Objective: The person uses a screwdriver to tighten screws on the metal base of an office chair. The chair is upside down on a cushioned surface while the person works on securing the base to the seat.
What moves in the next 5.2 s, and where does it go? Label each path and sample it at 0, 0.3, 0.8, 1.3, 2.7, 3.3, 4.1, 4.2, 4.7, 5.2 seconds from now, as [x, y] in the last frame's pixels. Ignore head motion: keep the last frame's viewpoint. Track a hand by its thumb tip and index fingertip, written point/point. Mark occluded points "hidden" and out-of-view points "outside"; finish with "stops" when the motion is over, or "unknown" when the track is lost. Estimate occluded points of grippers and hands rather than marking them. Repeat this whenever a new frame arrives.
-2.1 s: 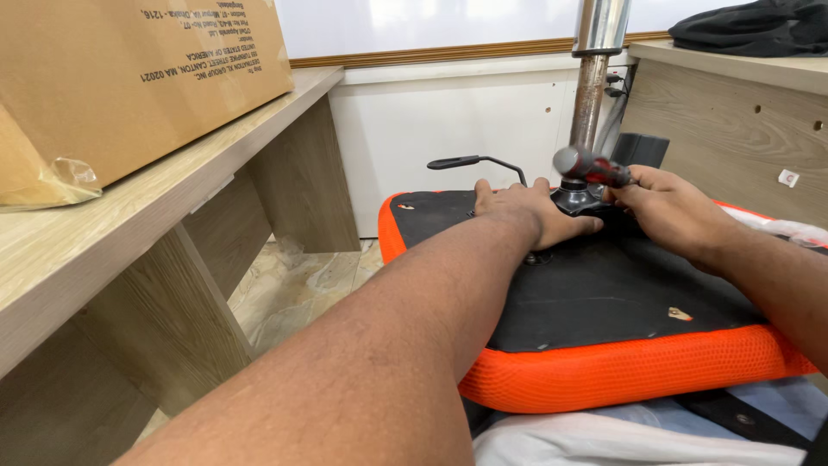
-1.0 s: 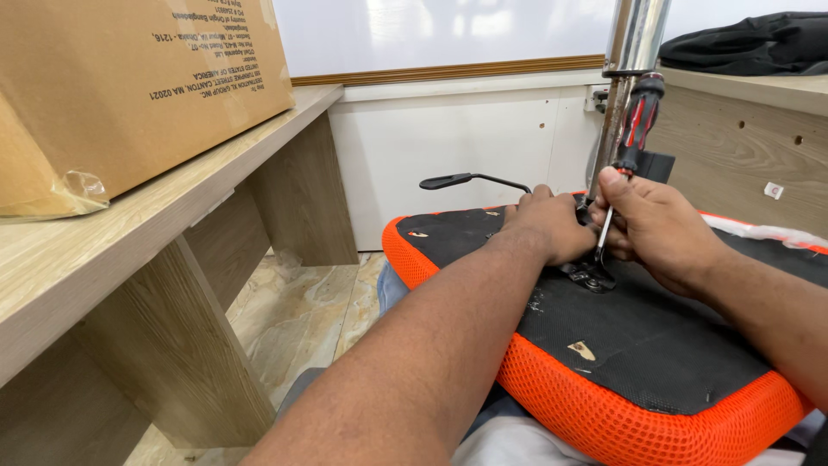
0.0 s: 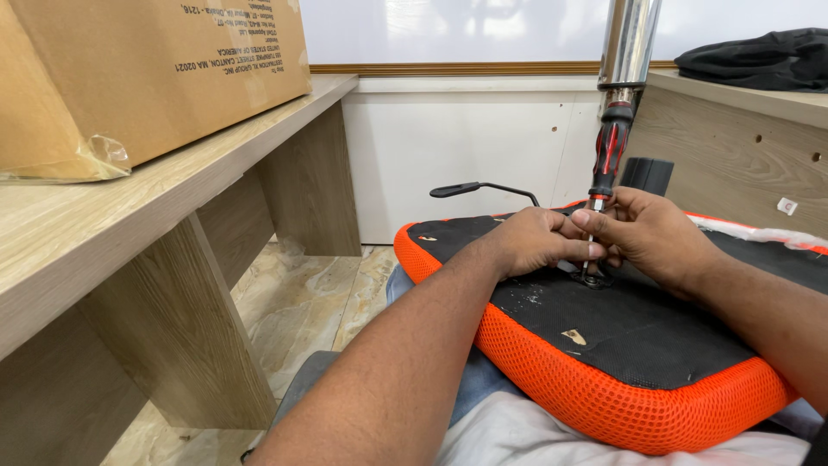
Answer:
red and black screwdriver: [603, 184] [607, 182] [623, 174] [614, 169] [615, 173] [617, 166] [623, 165] [626, 166] [614, 167] [598, 172]
left hand: [601, 255]/[590, 258] [604, 256]/[580, 266] [603, 262]/[578, 265] [610, 258]/[588, 262] [616, 263]/[596, 264] [618, 258]/[602, 263] [621, 257]/[598, 260] [619, 261]/[589, 265] stops
right hand: [582, 215]/[581, 221] [588, 210]/[584, 218] [613, 172]/[580, 186] [617, 172]/[603, 176] [629, 173]/[604, 176] [621, 173]/[605, 174] [631, 170]/[601, 179] [622, 169]/[599, 173] [619, 175]/[594, 175] [613, 178]/[587, 186]

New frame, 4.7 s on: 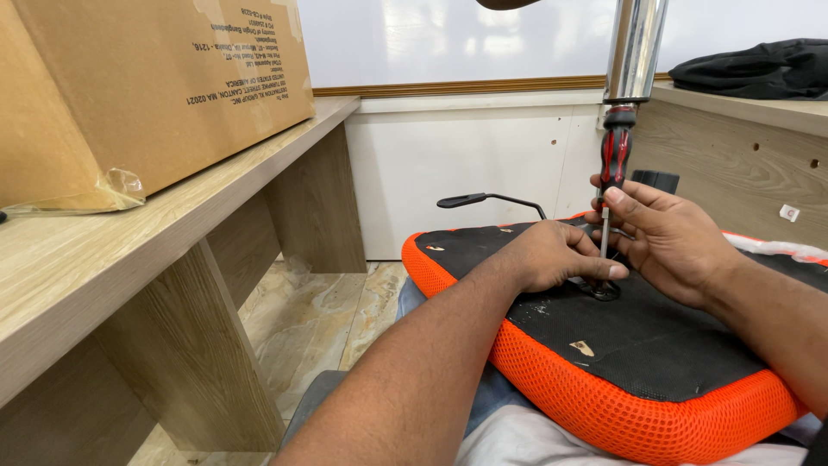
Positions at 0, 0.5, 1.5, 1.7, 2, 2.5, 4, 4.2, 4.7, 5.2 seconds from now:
red and black screwdriver: [611, 180] [595, 185] [602, 192] [612, 193] [619, 189] [611, 188] [672, 186] [662, 176] [650, 171] [602, 177]
office chair with orange mesh seat: [605, 294] [605, 294] [605, 294] [605, 294] [605, 294] [605, 294] [602, 286] [600, 283] [604, 269] [612, 277]
left hand: [626, 278]/[596, 278] [623, 276]/[589, 275] [614, 263]/[600, 269] [619, 270]/[597, 270] [620, 270]/[596, 275] [623, 278]/[586, 283] [538, 274]/[517, 225] [553, 277]/[521, 232] [604, 286]/[531, 251] [579, 281]/[551, 260]
right hand: [616, 188]/[591, 188] [610, 191]/[585, 199] [606, 224]/[589, 236] [611, 219]/[582, 234] [603, 229]/[592, 215] [605, 226]/[585, 225] [648, 205]/[636, 213] [634, 201]/[622, 208] [633, 198]/[619, 208] [591, 207]/[584, 222]

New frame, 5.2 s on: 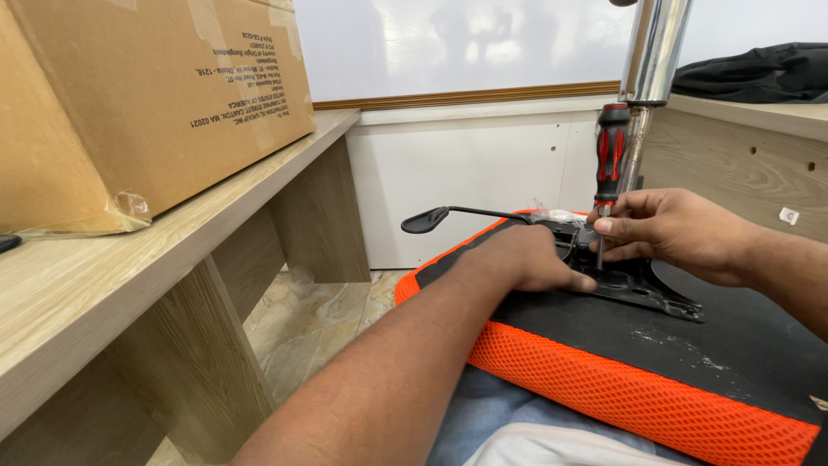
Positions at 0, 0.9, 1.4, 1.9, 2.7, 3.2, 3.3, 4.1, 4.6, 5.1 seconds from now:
red and black screwdriver: [607, 186] [558, 189] [576, 193] [583, 184] [571, 196] [578, 198] stops
office chair with orange mesh seat: [621, 287] [629, 306] [615, 301] stops
left hand: [587, 292]/[558, 270] [551, 293]/[554, 295] [564, 263]/[566, 271] [575, 257]/[570, 265] [567, 264]/[563, 267] [573, 262]/[567, 267] [573, 267]/[561, 269] [579, 278]/[554, 273] [579, 273]/[557, 277] [576, 271]/[560, 270]
right hand: [596, 217]/[591, 232] [566, 221]/[558, 222] [577, 226]/[566, 229] [577, 216]/[566, 221] [567, 233]/[556, 231] [567, 226]/[560, 240] [571, 230]/[563, 230] stops

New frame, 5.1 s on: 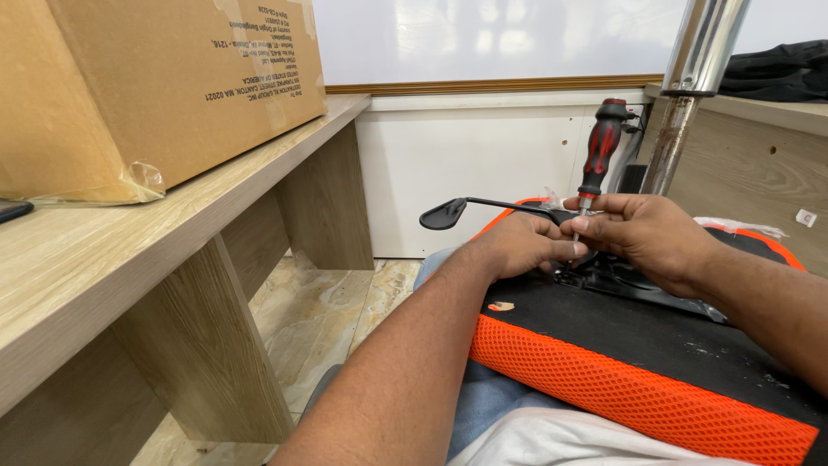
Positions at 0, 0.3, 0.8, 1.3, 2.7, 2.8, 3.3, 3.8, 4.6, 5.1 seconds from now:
red and black screwdriver: [593, 183] [604, 181] [594, 180] [587, 180] [599, 178] [590, 177] [601, 182] [614, 183] [615, 188] [624, 189]
left hand: [586, 258]/[568, 257] [583, 261]/[569, 258] [582, 257]/[567, 255] [586, 262]/[559, 262] [583, 259]/[565, 258] [592, 253]/[582, 257] [579, 262]/[581, 257] [583, 280]/[579, 270] [590, 273]/[547, 277] [590, 242]/[560, 252]
right hand: [582, 217]/[569, 215] [584, 215]/[568, 216] [581, 216]/[571, 211] [582, 219]/[564, 214] [589, 214]/[575, 210] [589, 211]/[570, 207] [591, 210]/[570, 211] [619, 204]/[597, 212] [625, 214]/[604, 221] [633, 213]/[614, 220]

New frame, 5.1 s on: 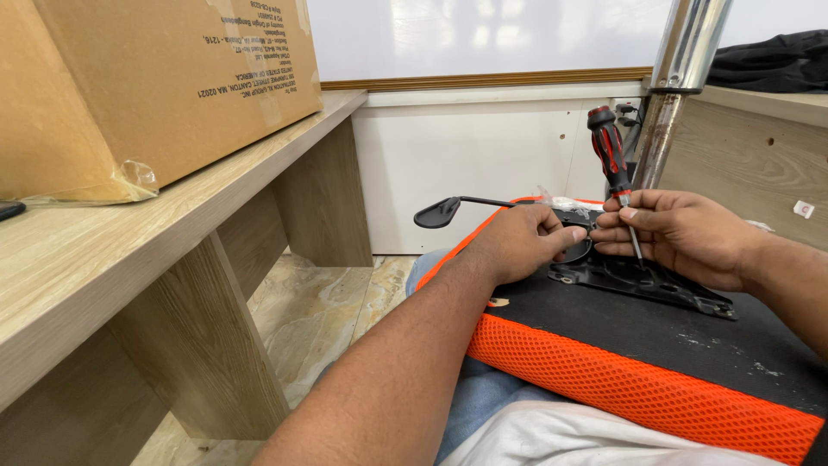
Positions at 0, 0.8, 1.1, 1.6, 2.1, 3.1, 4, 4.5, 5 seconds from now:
red and black screwdriver: [618, 183] [641, 174] [616, 180] [601, 175] [596, 170] [603, 175] [628, 180] [620, 204] [636, 195]
office chair with orange mesh seat: [621, 282] [606, 266] [587, 261] [558, 262] stops
left hand: [585, 236]/[555, 246] [701, 306]/[693, 301] [686, 306]/[663, 298] [663, 300]/[645, 282] [650, 297]/[635, 290] [664, 303]/[642, 294] [616, 288]/[604, 283] [643, 263]/[625, 269] [647, 261]/[624, 264]
right hand: [628, 206]/[610, 214] [651, 198]/[628, 208] [625, 203]/[606, 215] [604, 198]/[586, 208] [596, 191]/[579, 200] [606, 192]/[587, 204] [619, 204]/[606, 215] [626, 223]/[614, 236] [637, 203]/[610, 221]

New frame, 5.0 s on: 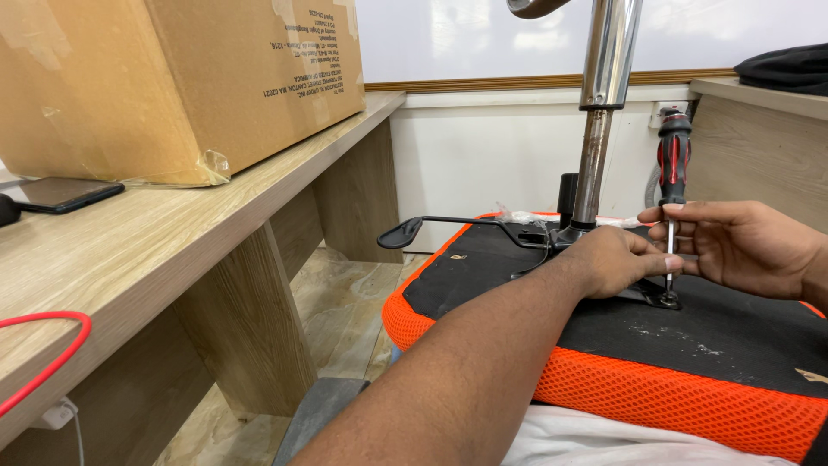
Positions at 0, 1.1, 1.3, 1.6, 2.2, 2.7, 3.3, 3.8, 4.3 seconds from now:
red and black screwdriver: [673, 195] [664, 197] [663, 198] [657, 198] [673, 206] [663, 204] [655, 202] [662, 201] [681, 191]
left hand: [681, 262]/[657, 266] [683, 269]/[661, 272] [684, 272]/[660, 277] [690, 277]/[652, 282] [695, 283]/[652, 283] [689, 286]/[665, 279] [691, 281]/[656, 285] [692, 287]/[645, 288] [673, 300]/[668, 289]
right hand: [674, 203]/[644, 221] [681, 174]/[654, 188] [688, 164]/[651, 181] [663, 174]/[635, 192] [653, 173]/[648, 193] [653, 172]/[649, 196] [674, 170]/[636, 188] [677, 173]/[640, 187] [703, 159]/[659, 177]

